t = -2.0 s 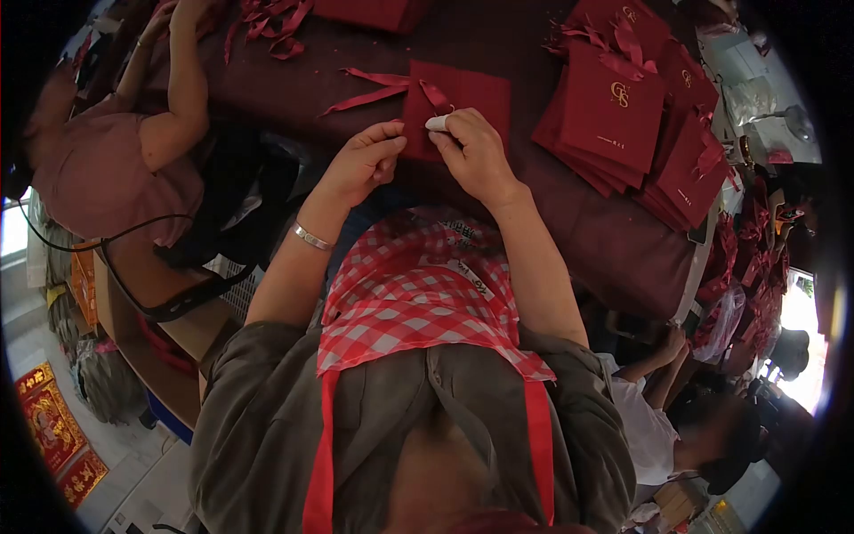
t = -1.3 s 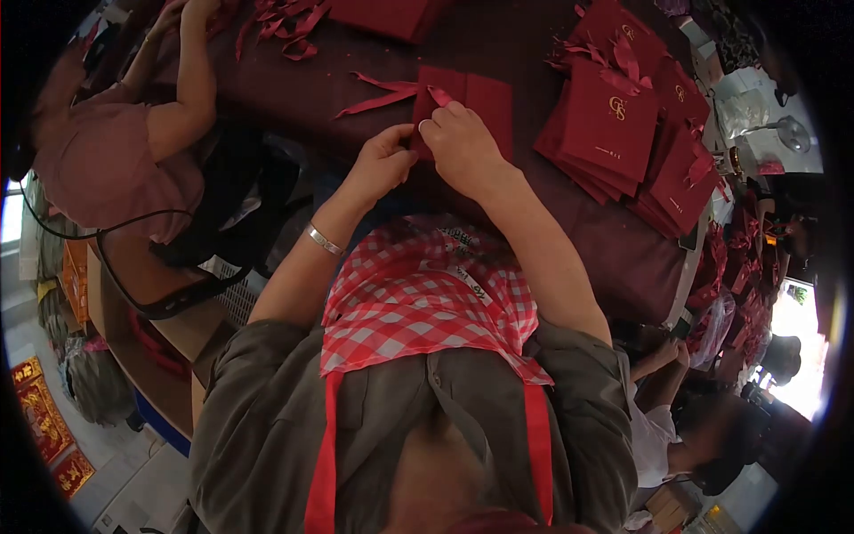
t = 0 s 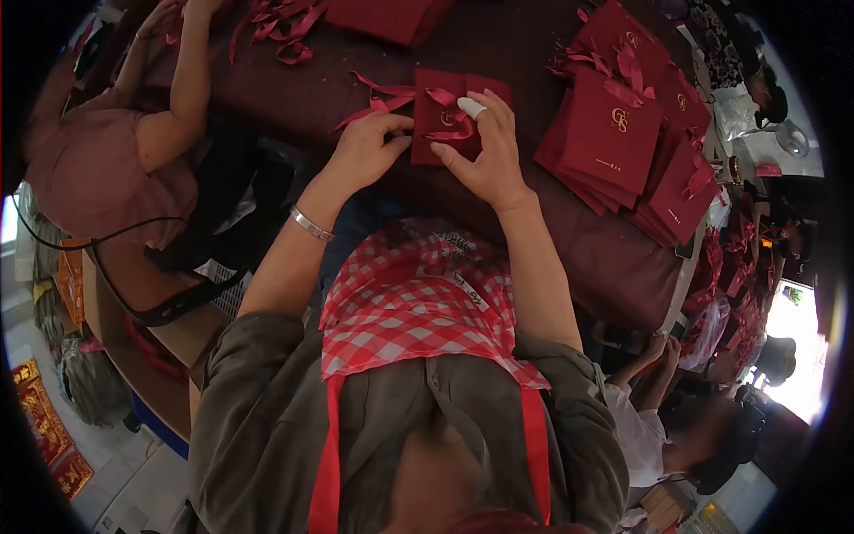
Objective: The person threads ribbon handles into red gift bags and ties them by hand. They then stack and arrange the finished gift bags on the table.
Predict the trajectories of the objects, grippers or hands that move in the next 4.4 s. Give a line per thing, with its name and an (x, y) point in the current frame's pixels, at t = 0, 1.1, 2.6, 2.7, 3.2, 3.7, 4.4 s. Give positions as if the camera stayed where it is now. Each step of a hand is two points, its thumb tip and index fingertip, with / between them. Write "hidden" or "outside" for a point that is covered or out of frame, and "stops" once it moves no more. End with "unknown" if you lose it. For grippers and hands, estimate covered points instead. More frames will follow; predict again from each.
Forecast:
left hand: (403, 139)/(408, 125) (390, 160)/(388, 154) (341, 162)/(342, 151) (369, 130)/(372, 120) (422, 104)/(432, 97) (400, 167)/(397, 151) (378, 161)/(384, 159)
right hand: (437, 147)/(463, 104) (473, 134)/(475, 95) (437, 148)/(446, 109) (437, 150)/(443, 115) (439, 149)/(445, 118) (437, 148)/(437, 118) (436, 147)/(436, 120)

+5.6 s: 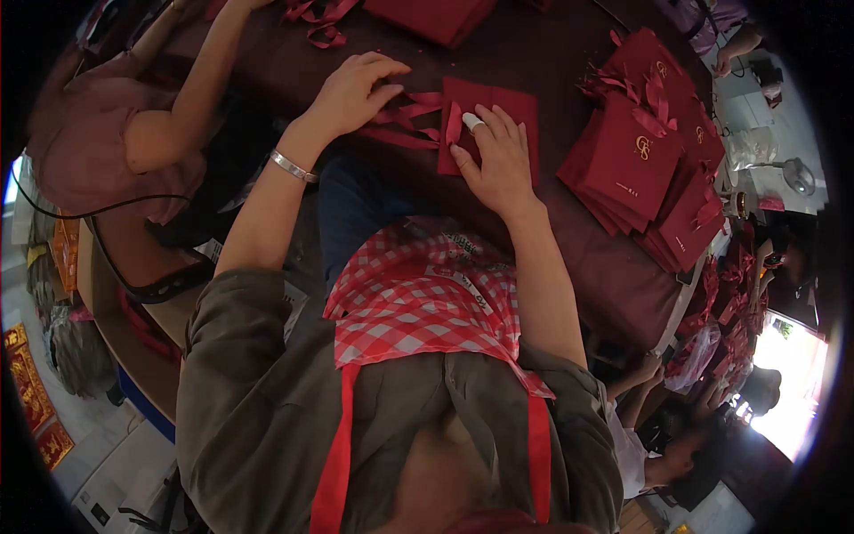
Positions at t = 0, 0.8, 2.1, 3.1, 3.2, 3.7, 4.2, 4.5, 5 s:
red gift bag with ribbon handles: (488, 131) (496, 121) (496, 123) (478, 157) (475, 167) (630, 154) (628, 153) (624, 163) (619, 162)
left hand: (397, 87)/(401, 75) (386, 95)/(383, 88) (417, 96)/(416, 86) (424, 72)/(426, 63) (388, 58)/(390, 55) (393, 62)/(387, 67) stops
right hand: (457, 151)/(470, 119) (463, 130)/(482, 106) (463, 132)/(482, 106) (462, 209)/(465, 182) (470, 212)/(469, 192) (669, 164)/(689, 169) (656, 168)/(664, 163) (653, 170)/(662, 168) (639, 178)/(657, 177)

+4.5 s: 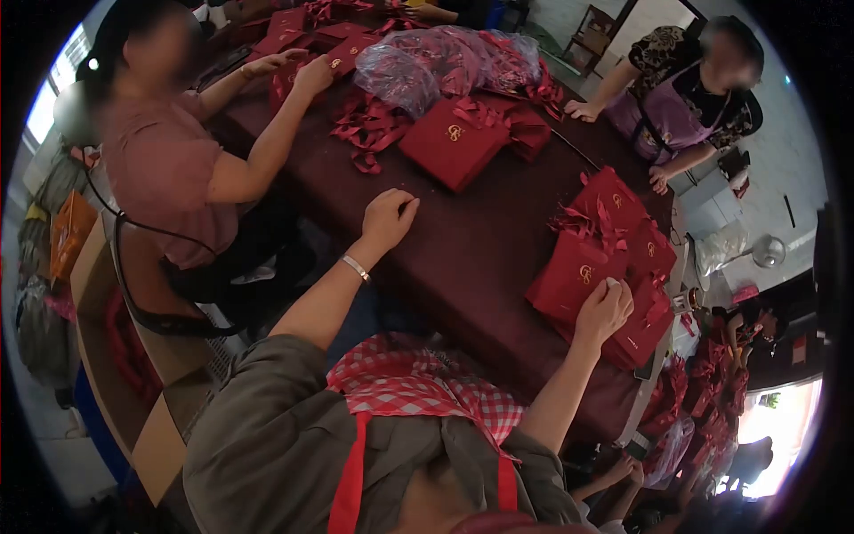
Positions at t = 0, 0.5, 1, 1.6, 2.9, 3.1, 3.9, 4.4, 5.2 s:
stack of red gift bags: (454, 146) (454, 146) (454, 146) (454, 146) (454, 146) (454, 146) (454, 146) (460, 145) (459, 193)
left hand: (415, 201)/(410, 200) (414, 202)/(408, 202) (517, 199)/(516, 161) (488, 246)/(497, 230) (412, 271)/(406, 241) (413, 271)/(407, 242) (422, 145)/(407, 122) (449, 145)/(410, 118) (437, 176)/(416, 173)
right hand: (602, 284)/(610, 281) (590, 291)/(605, 288) (576, 314)/(591, 311) (490, 334)/(497, 324) (449, 323)/(454, 299) (448, 321)/(452, 299) (448, 306)/(461, 280) (463, 152)/(494, 162) (475, 189)/(490, 194)

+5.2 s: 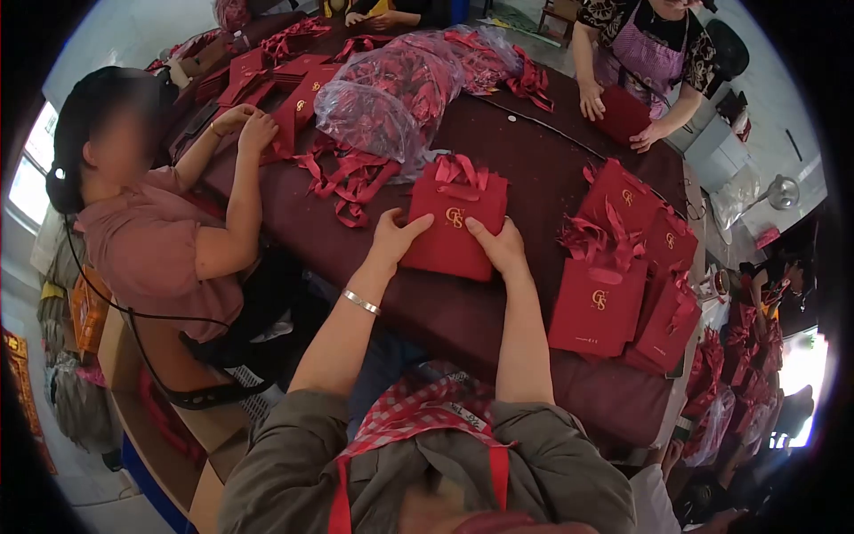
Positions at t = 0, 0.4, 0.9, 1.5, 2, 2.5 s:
stack of red gift bags: (454, 227) (454, 262) (454, 279) (477, 273) (540, 161) (542, 157)
left hand: (426, 215)/(405, 213) (434, 272)/(427, 223) (440, 292)/(435, 249) (455, 274)/(455, 244) (530, 148)/(528, 152) (538, 139)/(533, 140)
right hand: (468, 222)/(487, 218) (463, 279)/(510, 233) (504, 331)/(572, 266) (448, 290)/(484, 232) (577, 396)/(585, 392) (576, 387)/(584, 385)

